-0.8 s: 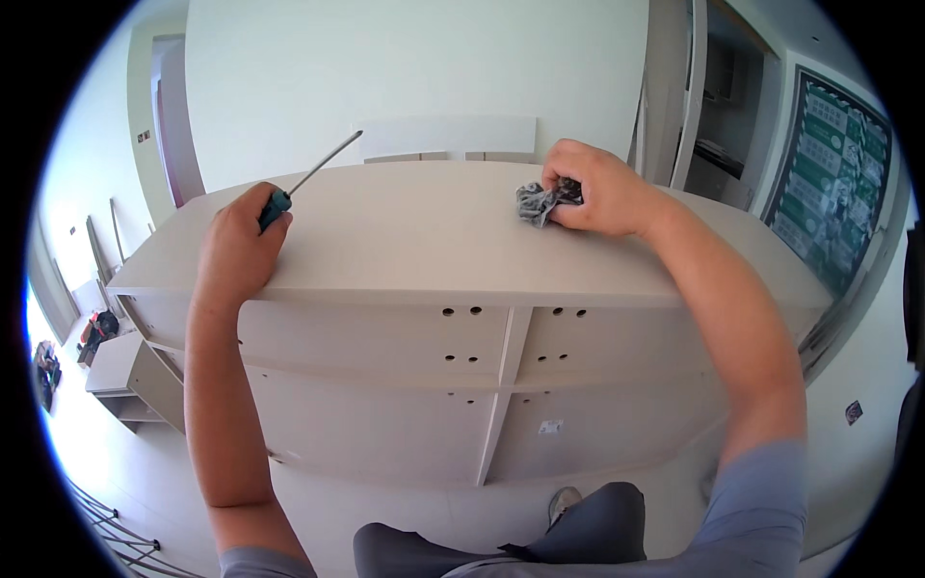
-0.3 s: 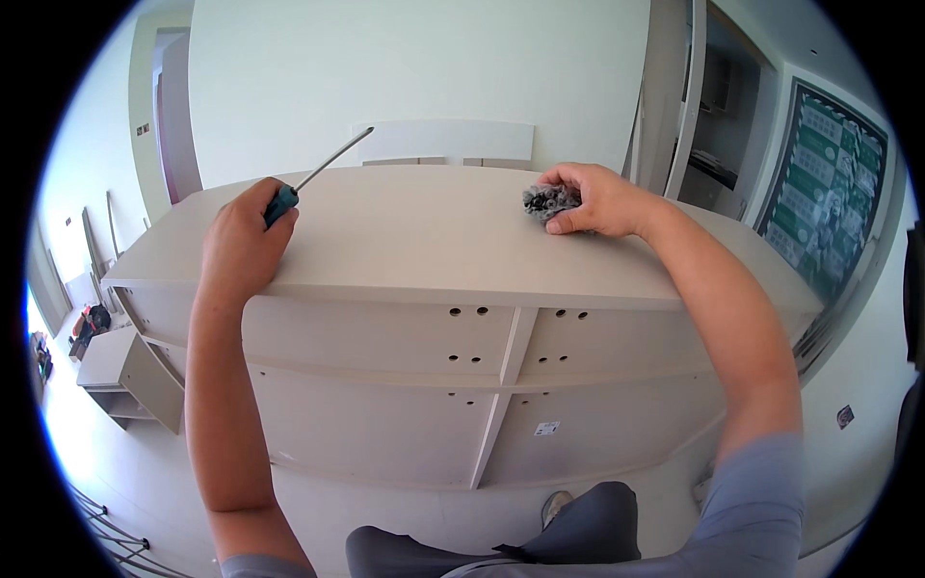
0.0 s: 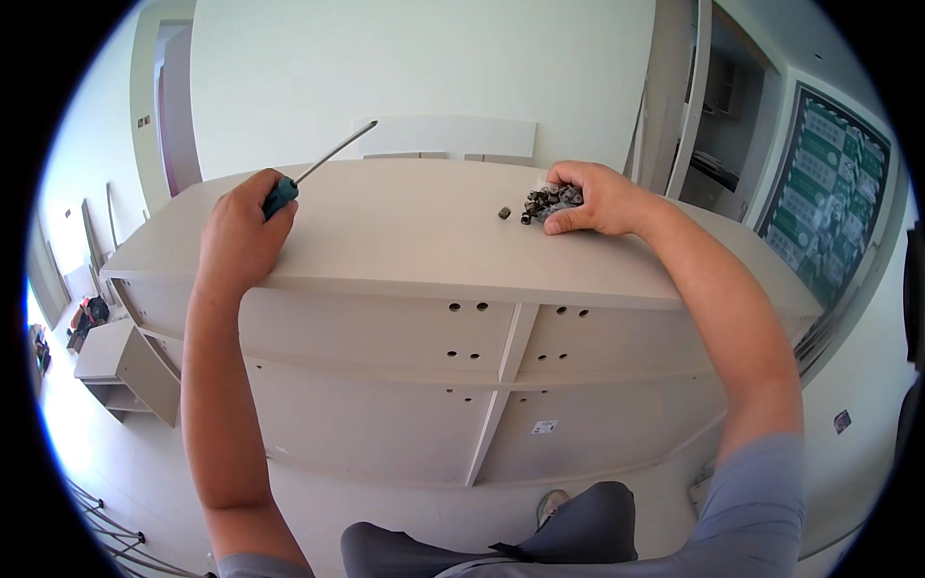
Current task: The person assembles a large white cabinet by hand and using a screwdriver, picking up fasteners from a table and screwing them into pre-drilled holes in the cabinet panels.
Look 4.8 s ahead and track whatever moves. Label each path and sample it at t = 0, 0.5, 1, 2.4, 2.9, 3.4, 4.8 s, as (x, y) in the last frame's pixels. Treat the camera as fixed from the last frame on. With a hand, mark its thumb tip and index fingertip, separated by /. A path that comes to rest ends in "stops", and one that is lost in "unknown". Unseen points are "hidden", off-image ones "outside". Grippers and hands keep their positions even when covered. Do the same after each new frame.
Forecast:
teal-handled screwdriver: (306, 175) (308, 178) (321, 173) hidden (243, 186) (397, 495) (440, 509)
clear plastic bag of metal fasteners: (554, 201) (559, 201) (569, 219) stops
handful of metal cam lock fasteners: hidden (526, 212) (526, 212) hidden hidden (621, 354) (388, 513)
left hand: (286, 203)/(277, 197) (287, 205)/(278, 199) (300, 205)/(290, 198) (309, 206)/(298, 199) (261, 189)/(255, 182) (400, 496)/(431, 474) (378, 498)/(389, 496)
right hand: (547, 232)/(551, 197) (553, 223)/(555, 197) (572, 208)/(554, 150) (490, 197)/(499, 195) (511, 157)/(517, 168) (640, 266)/(608, 285) (465, 513)/(460, 509)

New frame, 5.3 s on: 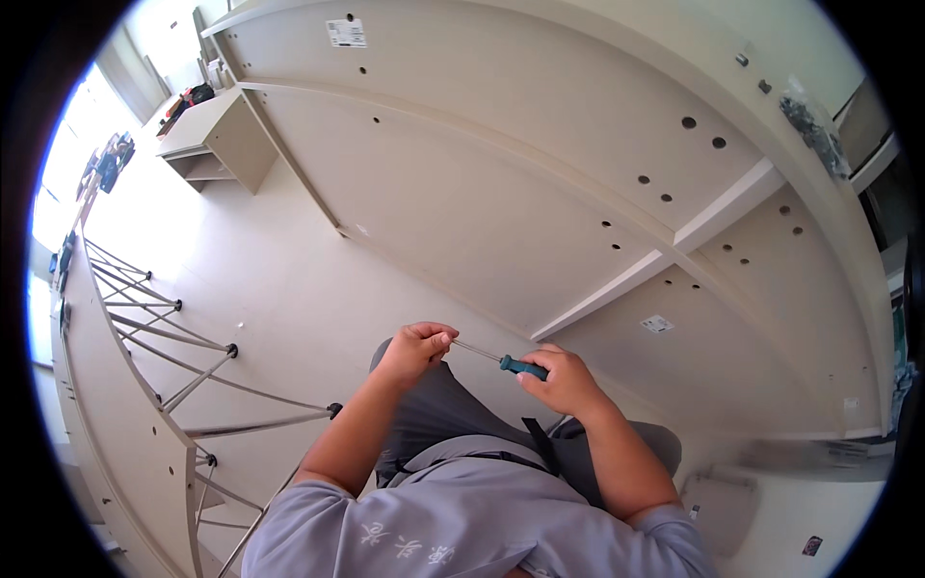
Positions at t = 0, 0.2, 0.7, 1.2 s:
handful of metal cam lock fasteners: (438, 341) (440, 352) (458, 340) (422, 334)
left hand: (449, 335)/(455, 334) (457, 356)/(458, 351) (472, 342)/(474, 333) (421, 319)/(423, 313)
right hand: (524, 377)/(525, 363) (523, 387)/(523, 368) (489, 370)/(493, 355) (497, 369)/(494, 366)

